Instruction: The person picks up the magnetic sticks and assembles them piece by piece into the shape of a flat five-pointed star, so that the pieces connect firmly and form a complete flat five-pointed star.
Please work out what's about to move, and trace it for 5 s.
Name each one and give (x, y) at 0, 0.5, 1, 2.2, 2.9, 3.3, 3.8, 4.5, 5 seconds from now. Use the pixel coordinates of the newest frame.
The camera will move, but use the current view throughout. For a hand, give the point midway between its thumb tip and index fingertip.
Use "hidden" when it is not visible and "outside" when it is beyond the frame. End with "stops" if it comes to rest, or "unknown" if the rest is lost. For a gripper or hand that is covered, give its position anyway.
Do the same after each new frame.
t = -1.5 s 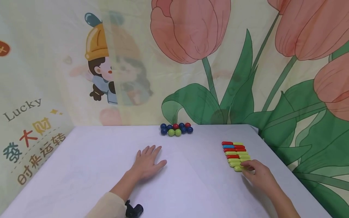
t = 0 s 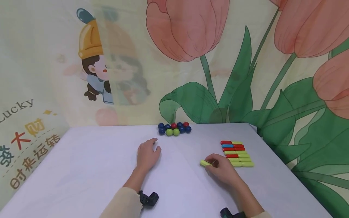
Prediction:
lime green magnetic stick: (207, 164) (197, 161) (193, 160) (193, 162) (193, 162) (193, 162) (191, 163) (188, 164) (187, 164)
dark blue magnetic ball: (161, 131) (161, 131) (161, 131) (159, 134) (169, 150) (177, 162) (179, 164) stops
left hand: (157, 143) (157, 136) (160, 130) (158, 133) (168, 149) (177, 162) (178, 164) stops
right hand: (205, 166) (195, 161) (191, 161) (191, 162) (191, 162) (190, 162) stops

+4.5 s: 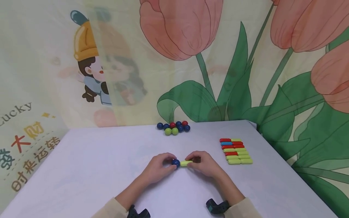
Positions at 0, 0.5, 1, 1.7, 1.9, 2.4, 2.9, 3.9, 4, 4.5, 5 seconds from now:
lime green magnetic stick: (187, 163) (185, 163) (184, 161) (174, 156) (170, 152) (168, 150) stops
dark blue magnetic ball: (176, 163) (175, 165) (178, 168) (175, 165) (172, 162) (170, 160) stops
lime green magnetic stick: (234, 162) (234, 162) (234, 162) (234, 162) (234, 162) (234, 162) (234, 162) (234, 163) (233, 163) (226, 156) (200, 157)
right hand: (185, 163) (187, 163) (184, 159) (187, 157) (196, 155) (221, 152) (234, 161) (234, 166) (234, 165) (225, 158) (200, 160)

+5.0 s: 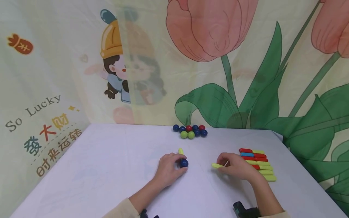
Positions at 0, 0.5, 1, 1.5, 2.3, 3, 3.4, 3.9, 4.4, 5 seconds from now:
lime green magnetic stick: (181, 153) (180, 152) (178, 151) (177, 150) (175, 149) stops
dark blue magnetic ball: (184, 163) (183, 162) (182, 161) (181, 160) (179, 159) (176, 156) stops
lime green magnetic stick: (218, 166) (201, 162) (193, 160) (191, 160) (189, 159) (186, 156) stops
lime green magnetic ball: (191, 135) (191, 135) (191, 135) (191, 135) (191, 135) (191, 135) (193, 137) (195, 139) (202, 144) (202, 153)
left hand: (186, 165) (185, 164) (183, 162) (182, 160) (180, 159) (178, 157) stops
right hand: (217, 169) (199, 164) (191, 162) (191, 161) (196, 142) (191, 135) (193, 137) (194, 138) (201, 142) (200, 152)

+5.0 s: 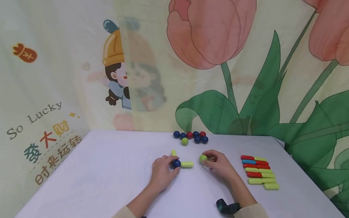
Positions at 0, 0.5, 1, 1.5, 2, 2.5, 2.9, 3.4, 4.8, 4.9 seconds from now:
lime green magnetic ball: (203, 159) (200, 163) stops
right hand: (202, 159) (198, 162) (198, 162) (198, 160) (200, 159) (210, 159) (222, 162) (241, 163) (268, 188) (268, 188)

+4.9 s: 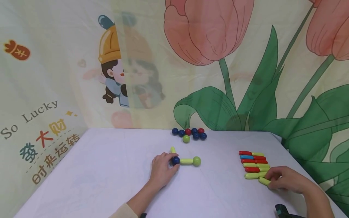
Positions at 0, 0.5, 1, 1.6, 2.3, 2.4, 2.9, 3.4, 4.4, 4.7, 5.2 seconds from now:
dark blue magnetic ball: (176, 160) (176, 160) (176, 161) (176, 161) (177, 161) (177, 161) (177, 161) (176, 162) (169, 159) (168, 158) (165, 156)
lime green magnetic stick: (187, 161) (187, 161) (187, 161) (187, 161) (187, 161) (187, 162) (187, 162) (187, 163) (175, 169) (174, 169) (171, 166)
lime green magnetic ball: (197, 161) (197, 162) (197, 161) (197, 161) (198, 162) (197, 162) (198, 162) (197, 164) (180, 178) (178, 177) (174, 175)
lime green magnetic stick: (266, 181) (263, 178) (249, 163) (233, 157) (212, 153) (209, 152) (203, 153) (202, 157) (192, 179) (190, 179) (185, 177)
left hand: (177, 161) (178, 161) (177, 161) (178, 161) (178, 162) (178, 162) (178, 162) (178, 162) (171, 156) (170, 156) (167, 154)
right hand: (265, 183) (264, 179) (250, 164) (232, 159) (210, 150) (208, 149) (202, 150) (203, 153) (195, 177) (195, 162) (192, 144)

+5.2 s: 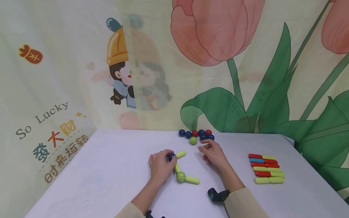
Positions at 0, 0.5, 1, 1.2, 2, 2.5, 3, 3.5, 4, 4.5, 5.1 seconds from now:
lime green magnetic stick: (193, 180) (192, 180) (192, 180) (192, 180) (191, 183) (190, 186) stops
lime green magnetic ball: (193, 140) (193, 140) (194, 143) (194, 143) (199, 151) (196, 154) stops
right hand: (199, 146) (194, 140) (194, 142) (194, 143) (198, 151) (196, 154) (196, 154) (203, 154) (216, 158) (232, 162) (258, 167)

